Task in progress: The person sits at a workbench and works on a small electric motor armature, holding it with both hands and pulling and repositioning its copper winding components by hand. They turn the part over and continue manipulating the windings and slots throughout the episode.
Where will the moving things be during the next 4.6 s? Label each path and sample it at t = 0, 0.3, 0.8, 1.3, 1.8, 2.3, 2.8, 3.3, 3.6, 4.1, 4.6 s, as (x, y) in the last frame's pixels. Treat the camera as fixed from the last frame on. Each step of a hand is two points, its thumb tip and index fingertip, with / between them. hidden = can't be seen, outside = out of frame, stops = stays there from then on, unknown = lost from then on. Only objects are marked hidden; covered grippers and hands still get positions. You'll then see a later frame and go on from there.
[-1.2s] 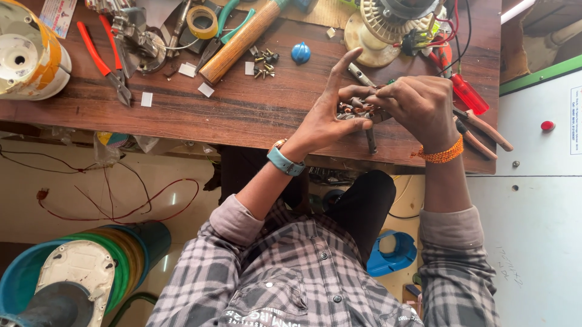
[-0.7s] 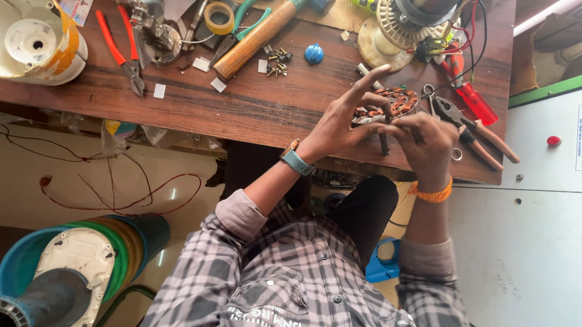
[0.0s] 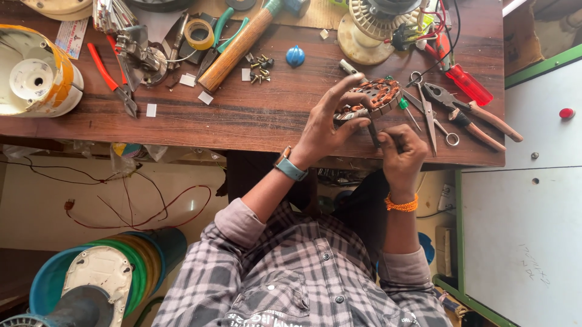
motor armature with copper windings: (371, 100) (376, 101) (371, 107) (365, 108) (358, 111) (367, 105) (371, 108) (376, 106) (374, 106) (375, 108) (371, 111)
left hand: (370, 125)/(357, 74) (378, 124)/(376, 93) (368, 127)/(374, 101) (369, 130)/(374, 96) (364, 134)/(346, 54) (372, 128)/(358, 60) (373, 136)/(380, 90) (373, 126)/(377, 99) (371, 126)/(378, 100) (372, 128)/(378, 103) (370, 131)/(375, 104)
right hand: (379, 131)/(383, 136) (378, 134)/(378, 136) (389, 118)/(394, 117) (385, 99)/(392, 97) (364, 100)/(377, 97) (382, 119)/(390, 120) (373, 130)/(379, 135) (379, 133)/(384, 135) (381, 133)/(387, 135) (398, 117)/(404, 119) (388, 114)/(399, 111)

